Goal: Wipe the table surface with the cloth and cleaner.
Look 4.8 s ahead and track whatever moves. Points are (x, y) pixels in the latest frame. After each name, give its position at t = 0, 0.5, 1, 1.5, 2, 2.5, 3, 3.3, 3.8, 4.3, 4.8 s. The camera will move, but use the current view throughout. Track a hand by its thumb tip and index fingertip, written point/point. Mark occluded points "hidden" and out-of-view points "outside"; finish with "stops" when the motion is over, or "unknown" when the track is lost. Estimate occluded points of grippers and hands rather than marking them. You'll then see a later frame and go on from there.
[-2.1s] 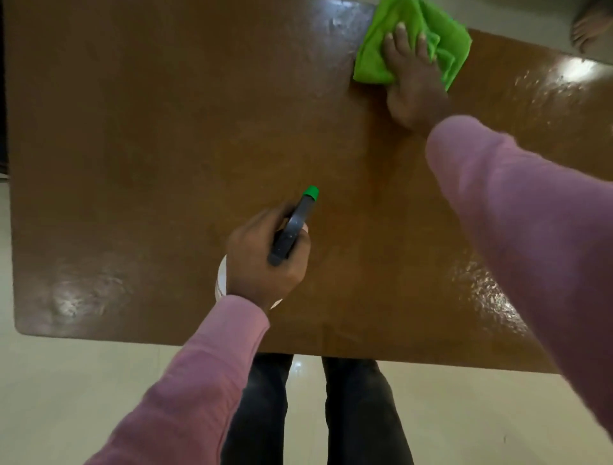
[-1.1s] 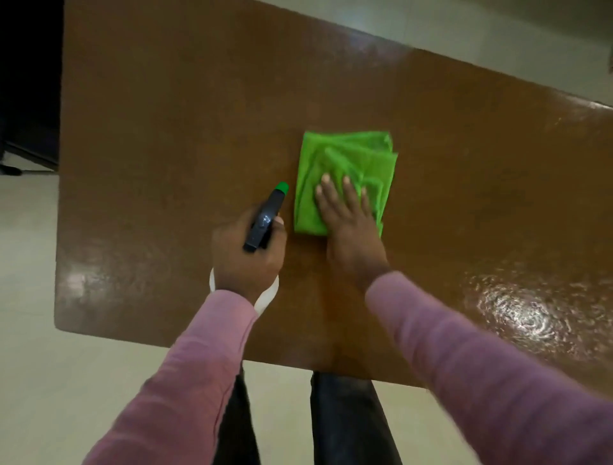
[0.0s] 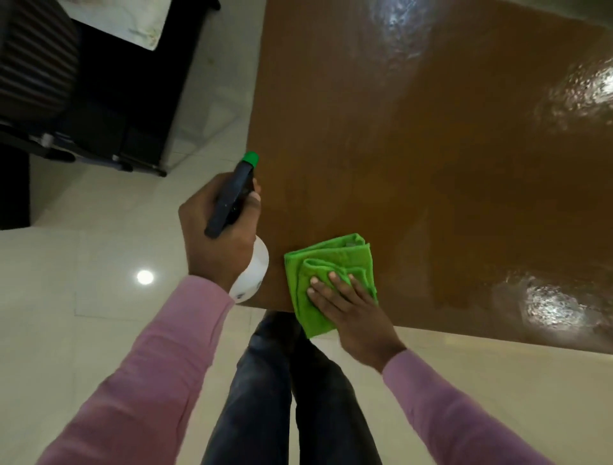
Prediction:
green cloth: (330, 280) (278, 262) (280, 266) (305, 163) (321, 93) (390, 4) (416, 240) (462, 253) (305, 266) (384, 285) (356, 250)
white spray bottle with black and green nozzle: (239, 255) (213, 334) (173, 309) (142, 236) (185, 183) (256, 150) (220, 143) (234, 182) (72, 220) (167, 273) (263, 277)
left hand: (251, 188)/(254, 188) (220, 271)/(224, 268) (196, 244)/(203, 241) (179, 177)/(187, 171) (213, 129)/(219, 124) (269, 105)/(270, 89) (247, 110)/(231, 71) (265, 166)/(246, 117) (131, 210)/(104, 154) (214, 281)/(198, 214) (296, 301)/(278, 243)
right hand: (340, 324)/(309, 291) (280, 320)/(251, 283) (250, 314)/(251, 268) (265, 201)/(260, 151) (291, 126)/(292, 70) (356, 18)/outside (407, 274)/(404, 223) (428, 285)/(449, 248) (248, 285)/(273, 255) (383, 283)/(379, 264) (308, 277)/(336, 257)

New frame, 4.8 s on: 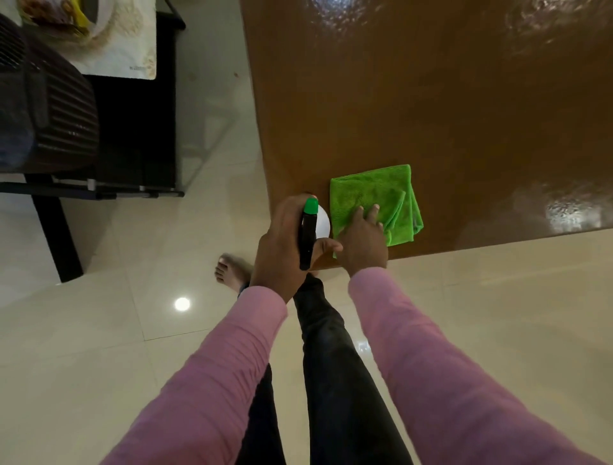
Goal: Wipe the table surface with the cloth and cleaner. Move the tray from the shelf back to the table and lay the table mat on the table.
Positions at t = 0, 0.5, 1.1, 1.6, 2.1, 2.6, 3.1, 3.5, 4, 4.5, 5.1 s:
white spray bottle with black and green nozzle: (312, 228) (298, 228) stops
tray with cups and yellow packets: (56, 14) (56, 14) (56, 14) (56, 14) (56, 14) (56, 14) (56, 14) (56, 14) (40, 13) outside outside
left hand: (343, 242)/(315, 199) (282, 265)/(272, 187) (142, 292)/(81, 219) outside outside outside outside outside outside outside outside
right hand: (342, 233)/(361, 210) (382, 234)/(403, 204) (260, 234)/(312, 169) outside/(29, 96) outside outside outside outside outside outside outside

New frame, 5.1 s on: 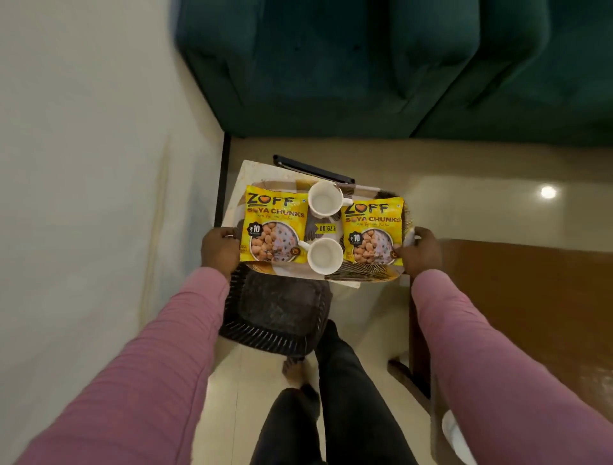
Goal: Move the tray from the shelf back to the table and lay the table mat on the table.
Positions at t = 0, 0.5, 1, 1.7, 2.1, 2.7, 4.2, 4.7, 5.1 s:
tray with cups and yellow packets: (325, 230) (354, 340) (482, 430) outside outside (531, 325) (522, 320) stops
left hand: (247, 239)/(247, 239) (237, 357)/(241, 357) (347, 455)/(362, 459) outside (499, 405)/(518, 411) (462, 343)/(472, 340) (571, 453)/(544, 414) outside outside/(310, 441)
right hand: (398, 243)/(410, 232) (446, 374)/(465, 348) outside outside outside (599, 343)/(603, 328) outside outside/(533, 452) (414, 436)/(439, 391)

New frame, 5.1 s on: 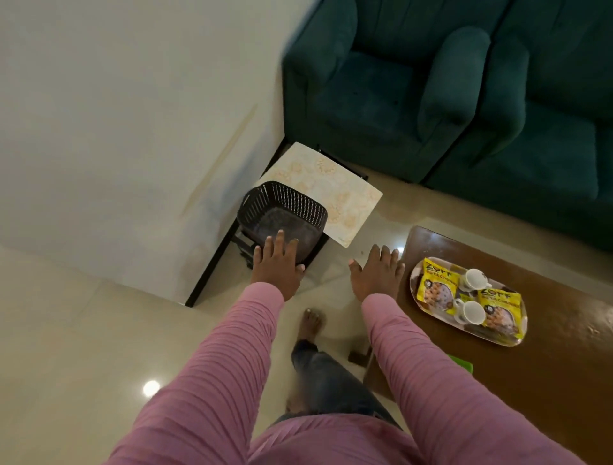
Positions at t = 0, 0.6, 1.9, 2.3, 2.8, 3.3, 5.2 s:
cream floral table mat: (319, 194) (319, 194) (321, 188) (333, 159) (324, 179) (339, 233) outside
left hand: (300, 262)/(292, 235) (267, 180)/(259, 161) (269, 165)/(272, 168) (273, 132)/(278, 129) (240, 158)/(242, 155) (243, 212)/(243, 208) (578, 433)/(568, 422)
right hand: (355, 259)/(379, 245) (324, 184)/(345, 175) (362, 215)/(366, 216) (387, 186)/(389, 186) (400, 205)/(406, 204) (436, 275)/(442, 269) outside

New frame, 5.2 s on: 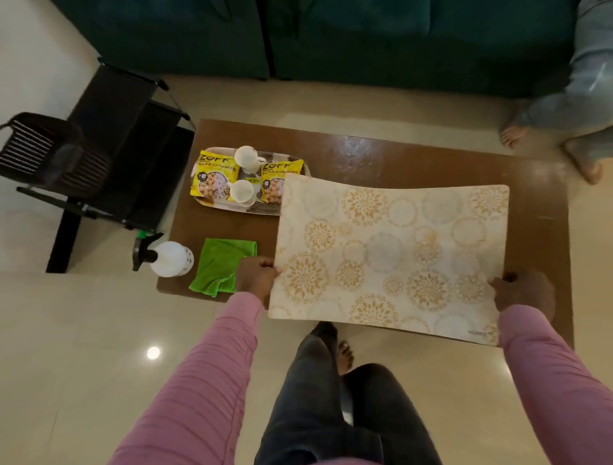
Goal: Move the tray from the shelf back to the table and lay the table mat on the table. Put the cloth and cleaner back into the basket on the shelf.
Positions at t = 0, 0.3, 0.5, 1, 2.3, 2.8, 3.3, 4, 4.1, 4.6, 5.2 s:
tray with cups and yellow packets: (249, 180) (249, 180) (249, 180) (249, 180) (249, 180) (249, 180) (273, 192) (388, 241) stops
cream floral table mat: (388, 258) (389, 252) (389, 248) (390, 242) stops

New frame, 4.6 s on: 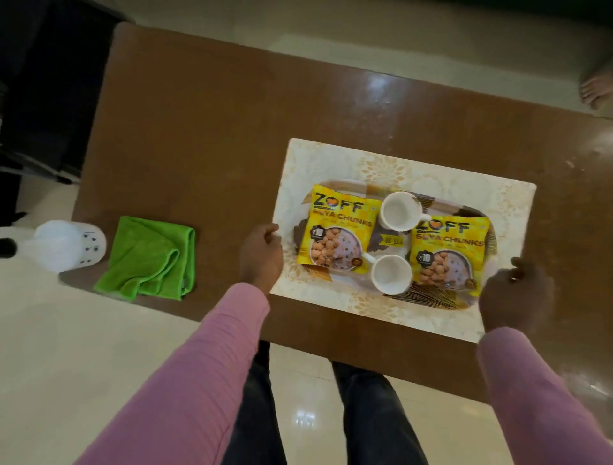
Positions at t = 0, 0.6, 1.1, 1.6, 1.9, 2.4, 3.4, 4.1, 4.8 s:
green cloth: (149, 259) (149, 259) (149, 259) (139, 255) (151, 256) (130, 260) (134, 281) (187, 250) (188, 246)
left hand: (275, 233)/(279, 224) (139, 290)/(146, 291) (48, 283)/(53, 287) (129, 279)/(118, 237) (114, 271)/(131, 249) (36, 267)/(43, 260) (97, 287)/(79, 245) (139, 288)/(146, 275) (42, 246)/(23, 223)

